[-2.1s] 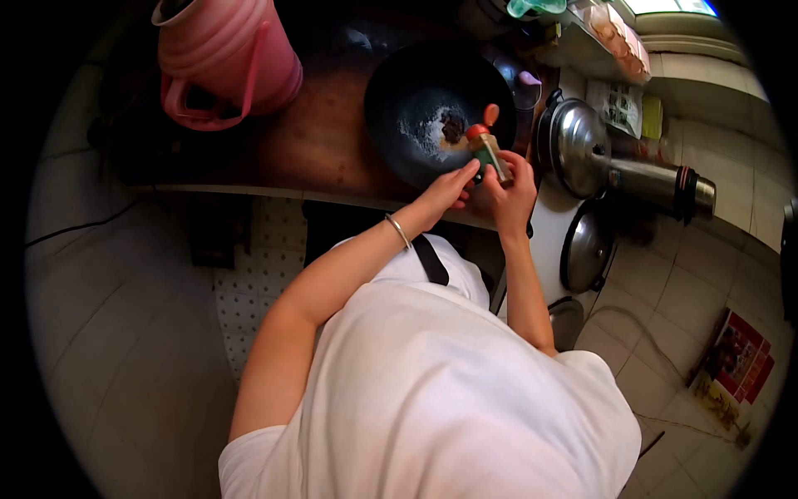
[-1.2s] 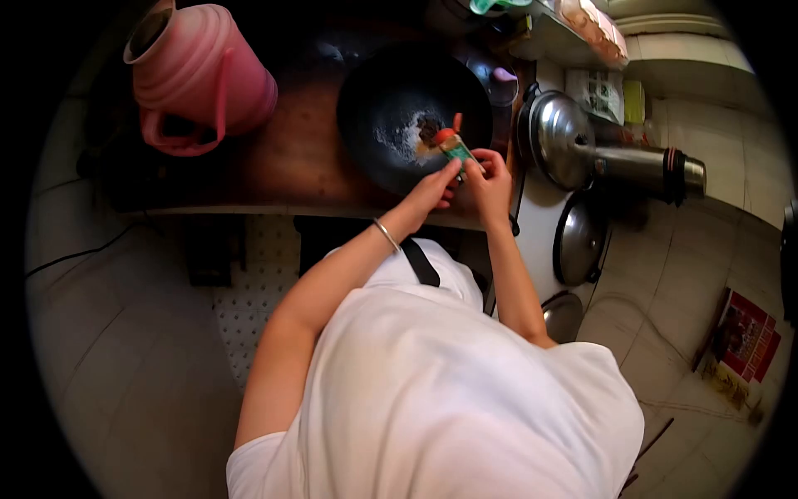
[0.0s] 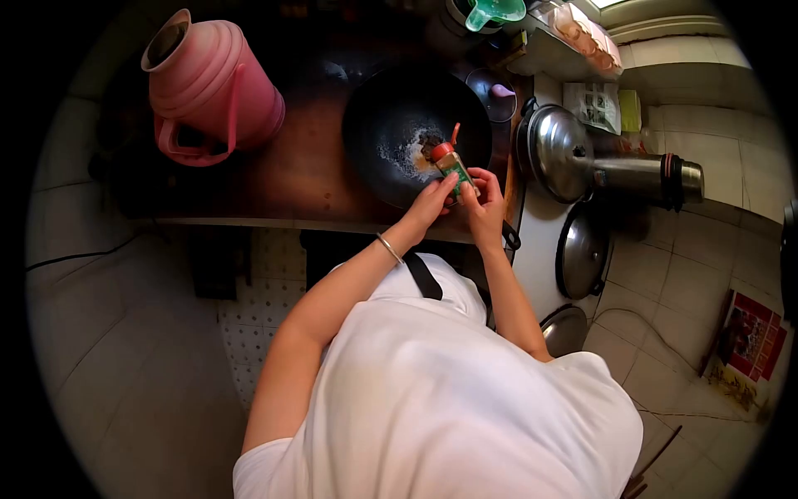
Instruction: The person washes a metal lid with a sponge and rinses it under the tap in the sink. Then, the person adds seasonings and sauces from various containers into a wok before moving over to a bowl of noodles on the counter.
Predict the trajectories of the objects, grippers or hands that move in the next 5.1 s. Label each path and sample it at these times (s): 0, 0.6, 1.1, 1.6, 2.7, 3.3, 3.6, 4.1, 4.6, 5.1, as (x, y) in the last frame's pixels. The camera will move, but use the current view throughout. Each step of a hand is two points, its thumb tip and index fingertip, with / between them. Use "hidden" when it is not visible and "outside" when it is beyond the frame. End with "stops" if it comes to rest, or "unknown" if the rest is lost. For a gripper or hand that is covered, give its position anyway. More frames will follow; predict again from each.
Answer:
small spice jar with red flip lid: (451, 168) (399, 133) (413, 61) (425, 8) (425, 8) (425, 8) (425, 8) (425, 8) hidden hidden
dark sauce bottle with yellow label: hidden outside outside outside outside (501, 218) (501, 265) (480, 262) (471, 250) (474, 253)
yellow bottle cap: hidden outside outside outside outside (516, 119) (502, 156) (488, 192) (455, 144) (363, 167)
left hand: (452, 174)/(460, 186) (392, 153)/(380, 127) (305, 157)/(294, 157) (272, 185)/(263, 184) (240, 78)/(247, 46) (515, 106)/(558, 101) (541, 182)/(527, 168) (512, 181)/(495, 171) (466, 152)/(446, 144) (343, 141)/(336, 151)
right hand: (462, 186)/(469, 173) (406, 147)/(407, 107) (402, 16)/(414, 6) (378, 28)/(389, 21) outside (472, 152)/(481, 120) (490, 206)/(504, 187) (466, 209)/(482, 189) (444, 196)/(459, 185) (446, 193)/(462, 190)

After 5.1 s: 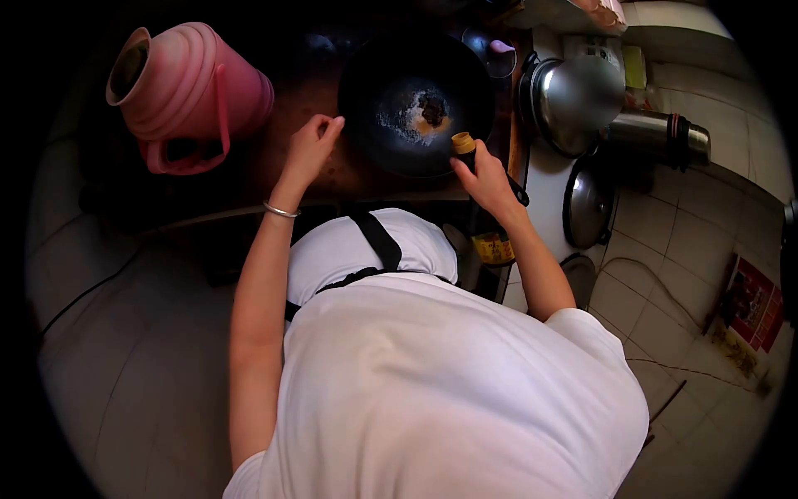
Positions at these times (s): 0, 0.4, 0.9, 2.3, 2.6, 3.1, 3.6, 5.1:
dark sauce bottle with yellow label: (485, 215) (487, 217) (486, 219) (401, 52) outside outside outside outside
yellow bottle cap: (367, 144) (321, 160) (320, 164) outside outside outside outside outside
left hand: (343, 120)/(335, 130) (323, 165)/(314, 147) (320, 172)/(316, 157) outside unknown
right hand: (454, 162)/(470, 157) (455, 165)/(471, 159) (453, 166)/(470, 161) (351, 1)/outside outside outside outside outside

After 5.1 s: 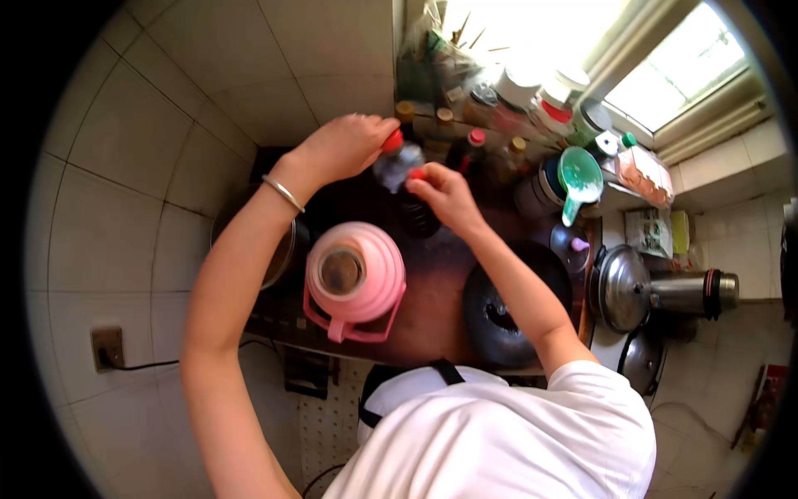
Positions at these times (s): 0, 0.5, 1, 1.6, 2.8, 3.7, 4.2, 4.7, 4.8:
soy sauce bottle with red cap and handle: (408, 183) (566, 332) (582, 386) (557, 388) (554, 383) (559, 379) (520, 312) (376, 170) (360, 162)
left hand: (377, 147)/(392, 127) (558, 278)/(576, 268) (611, 351)/(616, 347) (486, 325)/(492, 315) (415, 356)/(405, 337) (434, 358)/(427, 341) (557, 293)/(547, 278) (354, 148)/(366, 135) (338, 144)/(352, 126)
right hand: (410, 184)/(412, 183) (575, 322)/(572, 318) (587, 391)/(587, 388) (558, 385)/(560, 388) (553, 376)/(556, 380) (561, 380)/(562, 381) (529, 307)/(527, 304) (380, 182)/(378, 176) (364, 171)/(362, 166)

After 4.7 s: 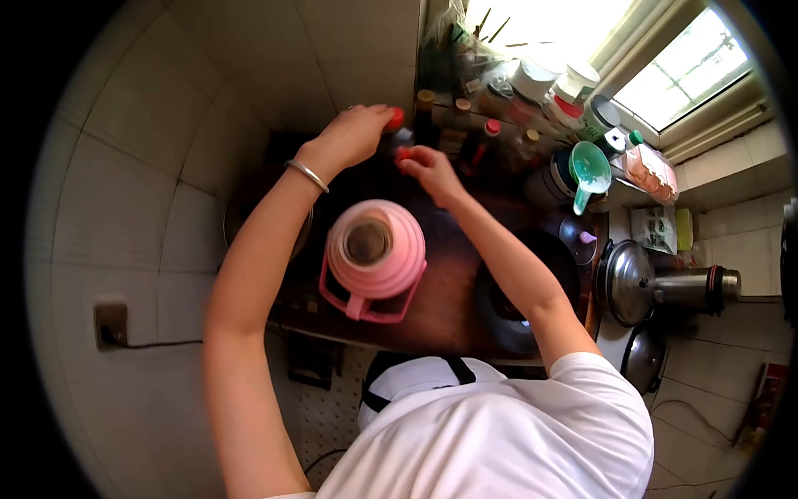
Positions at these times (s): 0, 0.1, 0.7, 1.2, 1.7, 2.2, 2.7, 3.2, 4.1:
soy sauce bottle with red cap and handle: (398, 152) (381, 146) (398, 134) hidden hidden hidden hidden hidden hidden
left hand: (379, 128)/(392, 117) (362, 125)/(376, 110) (368, 114)/(390, 101) (361, 82)/(386, 65) (548, 487)/(561, 486) outside outside outside outside
right hand: (401, 164)/(399, 158) (383, 154)/(382, 150) (422, 167)/(422, 157) (495, 330)/(496, 323) (499, 489)/(499, 486) outside outside outside outside

